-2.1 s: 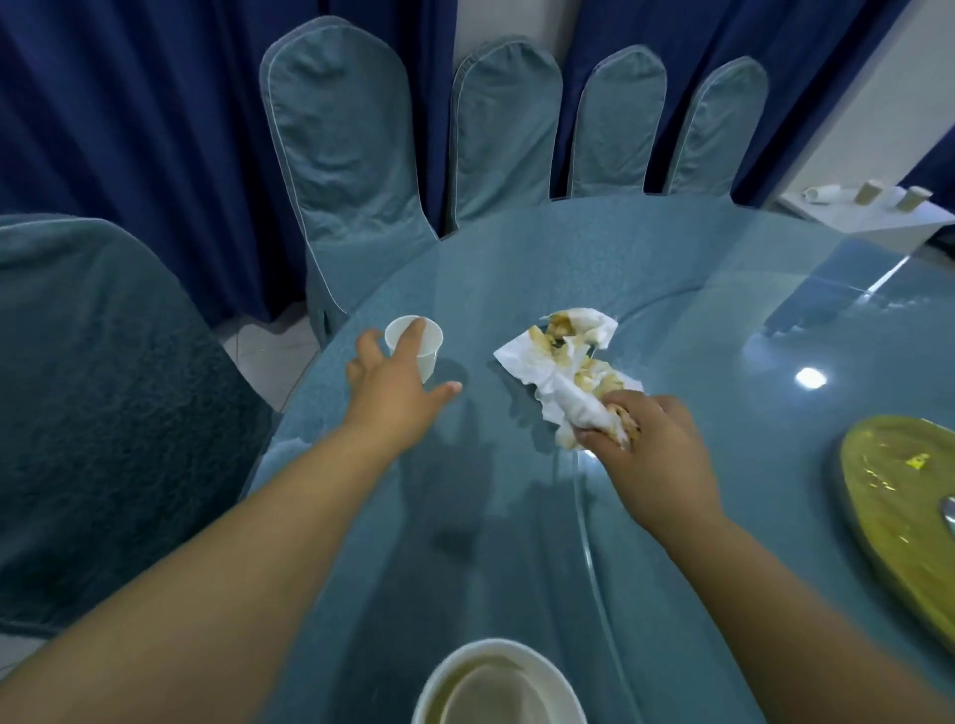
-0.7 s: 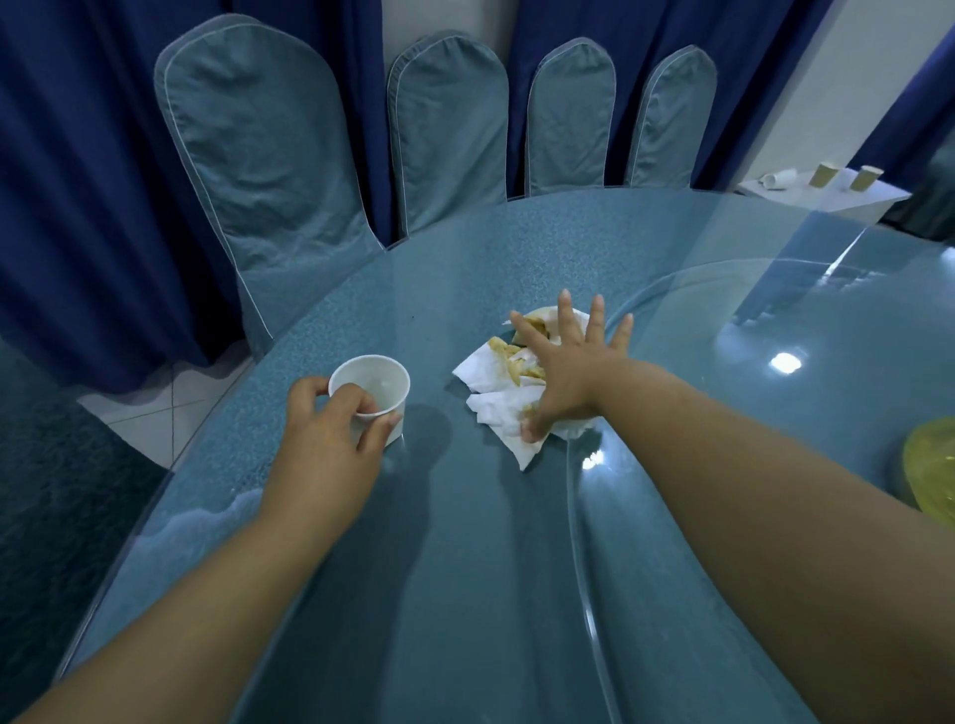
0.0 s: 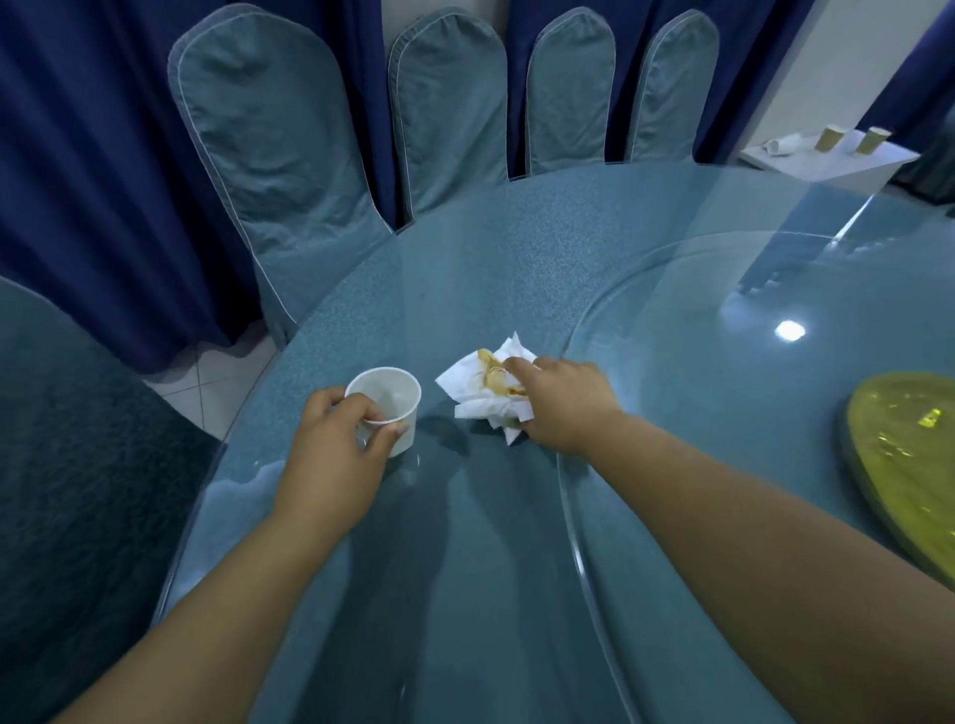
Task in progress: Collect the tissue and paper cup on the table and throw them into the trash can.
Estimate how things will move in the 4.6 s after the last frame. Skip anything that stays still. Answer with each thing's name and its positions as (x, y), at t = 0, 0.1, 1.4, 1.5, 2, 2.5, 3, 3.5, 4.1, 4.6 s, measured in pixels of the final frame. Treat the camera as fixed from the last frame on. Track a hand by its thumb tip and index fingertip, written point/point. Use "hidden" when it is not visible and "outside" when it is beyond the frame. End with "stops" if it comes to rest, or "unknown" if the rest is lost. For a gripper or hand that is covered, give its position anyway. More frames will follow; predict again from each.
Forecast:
small white paper cup: (385, 405) (369, 406) outside outside hidden hidden hidden hidden hidden hidden
large stained tissue wad: (492, 388) (485, 395) outside outside hidden hidden hidden hidden hidden hidden
left hand: (396, 423)/(382, 426) (382, 430)/(367, 435) outside outside unknown
right hand: (510, 410)/(509, 362) (513, 423)/(503, 361) outside outside unknown

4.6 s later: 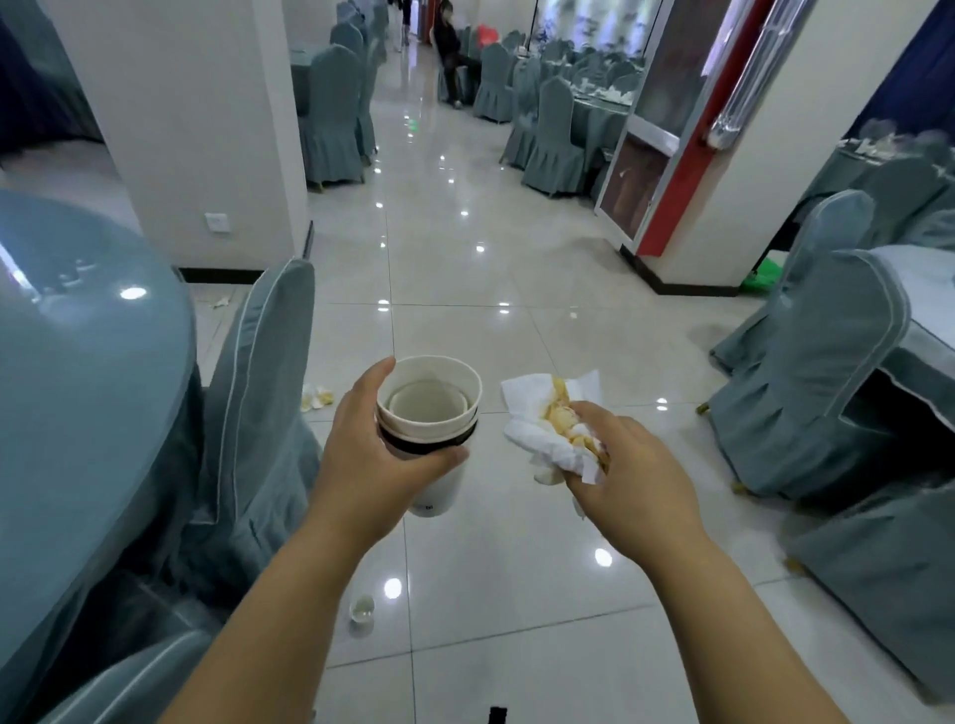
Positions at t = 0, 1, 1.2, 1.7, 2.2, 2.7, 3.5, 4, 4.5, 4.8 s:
small white paper cup: (428, 403) (387, 160) (365, 129) (365, 101) (369, 79) (365, 52) (378, 45) (380, 34) (388, 28) (388, 28)
tall white paper cup stack with black band: (428, 442) (393, 175) (371, 141) (369, 111) (372, 87) (366, 59) (379, 51) (381, 39) (389, 33) (389, 32)
large stained tissue wad: (555, 425) (441, 171) (415, 144) (407, 113) (400, 86) (394, 68) (403, 54) (403, 44) (407, 32) (407, 32)
left hand: (468, 453)/(398, 358) (409, 172)/(369, 145) (385, 140)/(351, 118) (379, 116)/(356, 90) (379, 91)/(363, 70) (373, 62)/(359, 45) (385, 51)/(372, 39) (387, 40)/(376, 29) (394, 33)/(383, 24) (393, 32)/(384, 24)
right hand: (568, 455)/(572, 400) (446, 181)/(441, 163) (419, 154)/(415, 140) (411, 122)/(408, 110) (401, 91)/(401, 87) (393, 73)/(396, 66) (403, 57)/(405, 52) (402, 47)/(404, 43) (406, 36)/(407, 31) (404, 34)/(407, 32)

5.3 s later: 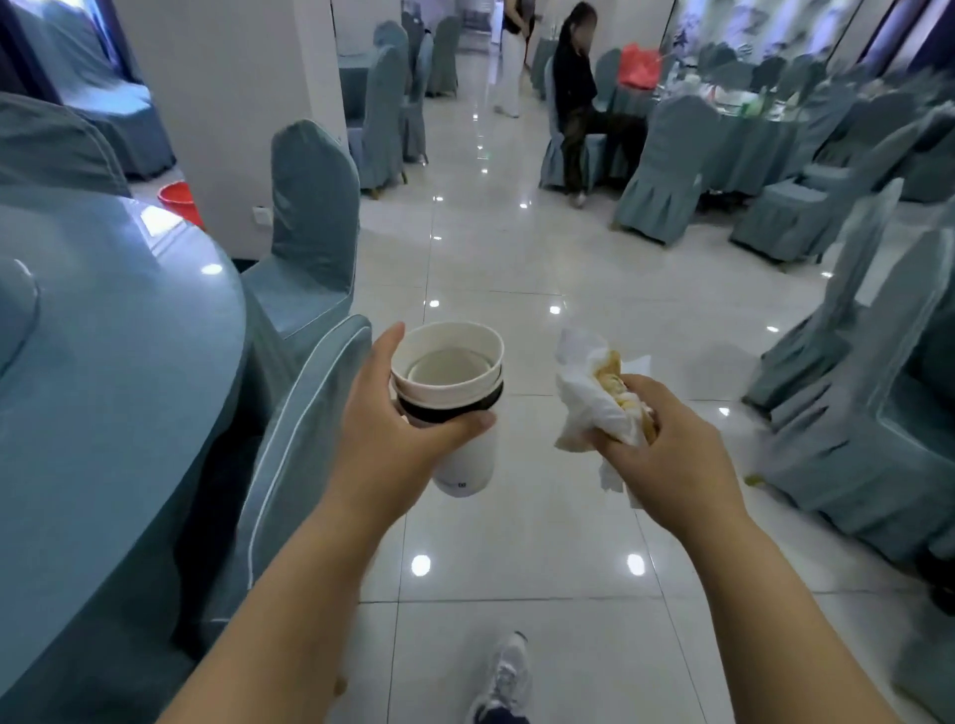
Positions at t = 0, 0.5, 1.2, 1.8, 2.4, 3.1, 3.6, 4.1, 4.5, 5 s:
small white paper cup: (449, 369) (467, 194) (443, 116) (393, 87) (305, 67) (186, 60) (77, 44) (14, 55) (13, 70) (86, 96)
tall white paper cup stack with black band: (454, 413) (459, 258) (439, 170) (386, 137) (302, 116) (189, 114) (86, 100) (30, 111) (36, 123) (109, 142)
large stained tissue wad: (603, 394) (548, 244) (498, 169) (426, 130) (331, 110) (202, 107) (109, 101) (50, 111) (74, 128) (158, 154)
left hand: (493, 417)/(413, 320) (489, 212)/(440, 172) (458, 125)/(425, 103) (409, 94)/(377, 79) (319, 72)/(286, 60) (203, 63)/(169, 55) (98, 50)/(60, 39) (36, 62)/outside (32, 74)/outside (92, 96)/(82, 95)
right hand: (590, 422)/(610, 379) (543, 218)/(550, 198) (491, 138)/(494, 126) (431, 99)/(428, 93) (337, 79)/(335, 78) (212, 71)/(202, 68) (114, 64)/(102, 58) (49, 74)/(43, 72) (57, 88)/(59, 86) (121, 109)/(131, 111)

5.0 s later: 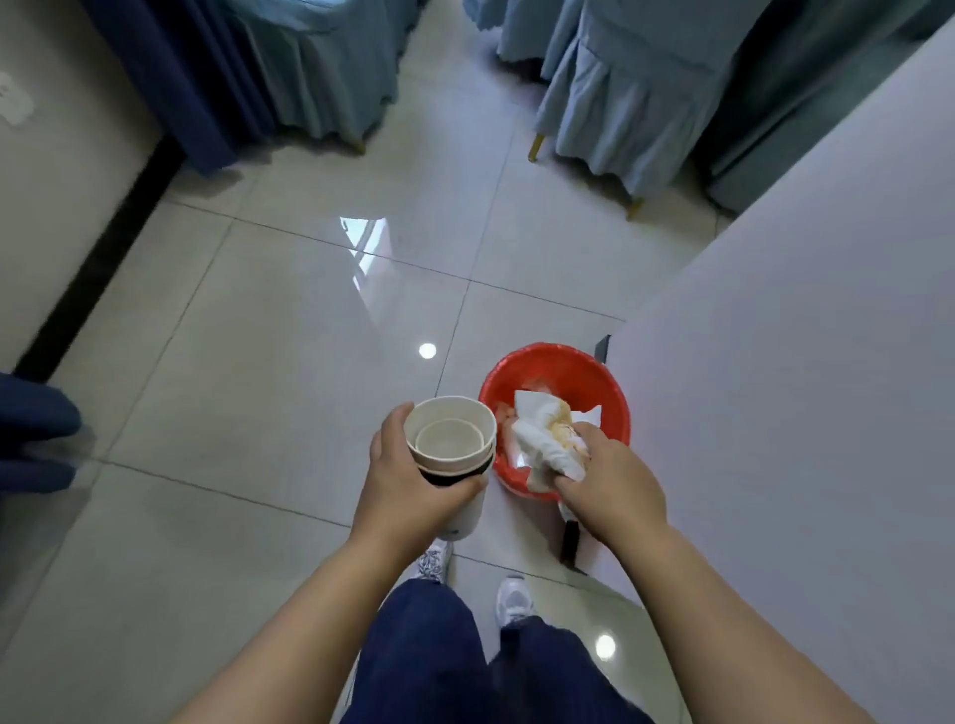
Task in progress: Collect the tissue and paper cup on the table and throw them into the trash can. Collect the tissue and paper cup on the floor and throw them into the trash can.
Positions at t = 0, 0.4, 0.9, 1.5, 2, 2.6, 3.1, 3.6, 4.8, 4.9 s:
small white paper cup: (449, 439) (516, 394) hidden hidden hidden hidden hidden hidden hidden hidden
tall white paper cup stack with black band: (452, 472) (498, 442) (520, 398) (519, 403) (519, 403) hidden hidden hidden hidden hidden
large stained tissue wad: (549, 434) (569, 442) (565, 425) (567, 429) (567, 429) (567, 429) hidden hidden hidden hidden
left hand: (484, 476)/(420, 401) (542, 422)/(508, 369) (556, 398)/(536, 361) (564, 407)/(553, 384) (669, 651)/(677, 609) outside unknown
right hand: (555, 460)/(568, 422) (565, 435)/(583, 417) (553, 420)/(592, 395) (586, 436)/(596, 429) (698, 666)/(714, 655) outside unknown

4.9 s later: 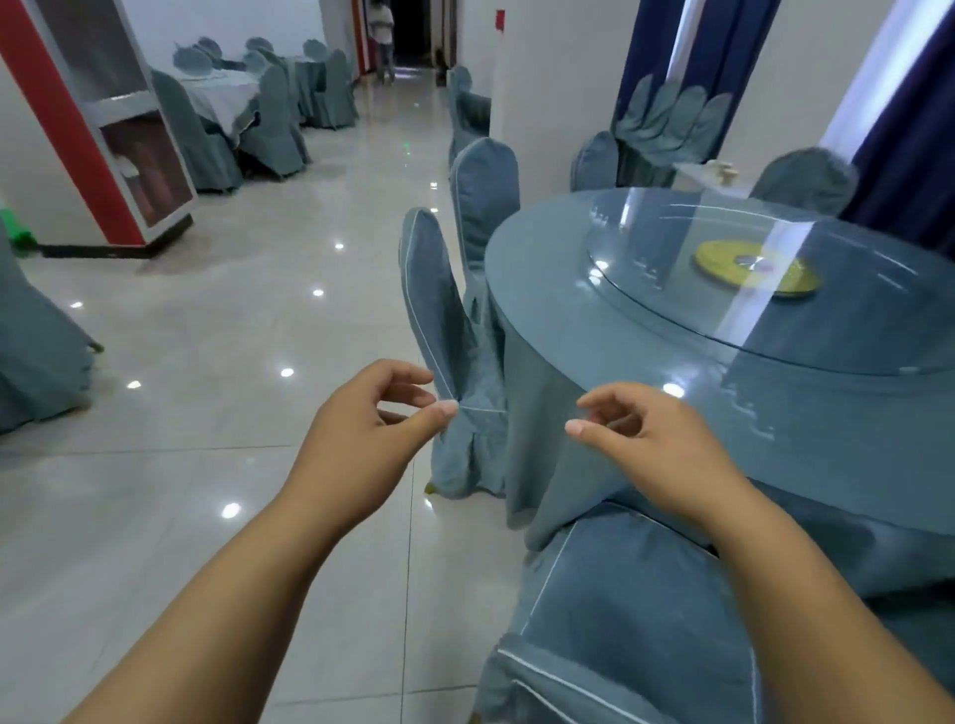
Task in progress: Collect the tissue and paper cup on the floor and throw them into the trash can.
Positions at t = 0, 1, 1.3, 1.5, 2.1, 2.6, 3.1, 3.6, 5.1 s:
left hand: (454, 399)/(438, 375) (281, 148)/(282, 143) (304, 134)/(305, 132) (322, 114)/(322, 114) (348, 94)/(348, 93) (384, 82)/(384, 82) (391, 74)/(390, 74) (416, 66)/(415, 66) (469, 105)/(469, 105)
right hand: (567, 423)/(574, 413) (341, 181)/(349, 179) (359, 157)/(364, 155) (368, 127)/(375, 127) (376, 102)/(382, 102) (407, 97)/(411, 98) (412, 86)/(414, 87) (430, 76)/(432, 76) (478, 113)/(480, 116)

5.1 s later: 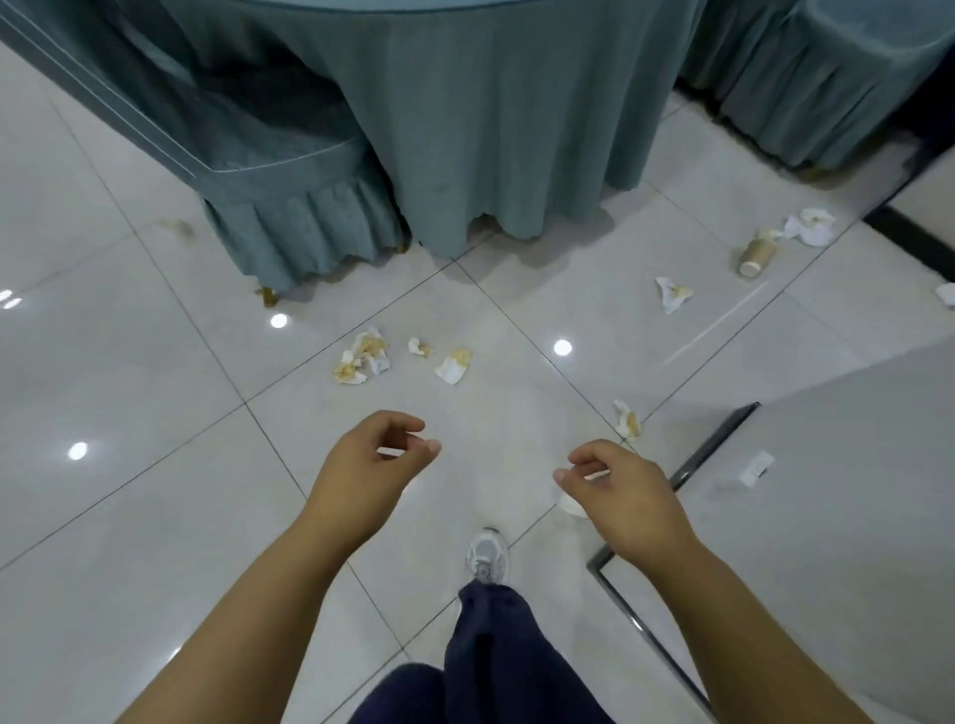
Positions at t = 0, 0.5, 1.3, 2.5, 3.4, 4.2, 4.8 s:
crumpled stained tissue clump: (361, 357) (361, 357) (372, 349) (377, 367) (463, 340) (548, 369) (550, 391)
stained white tissue: (454, 364) (454, 364) (447, 368) (426, 366) (503, 352) (608, 426) (599, 433)
left hand: (435, 434)/(427, 422) (355, 314)/(351, 312) (380, 358)/(367, 333) (382, 388)/(375, 355) (455, 339)/(455, 332) (548, 361)/(560, 360) (553, 389)/(561, 384)
right hand: (556, 465)/(566, 458) (429, 320)/(441, 320) (440, 367)/(441, 343) (415, 360)/(407, 348) (501, 346)/(497, 337) (614, 416)/(626, 402) (609, 425)/(611, 418)

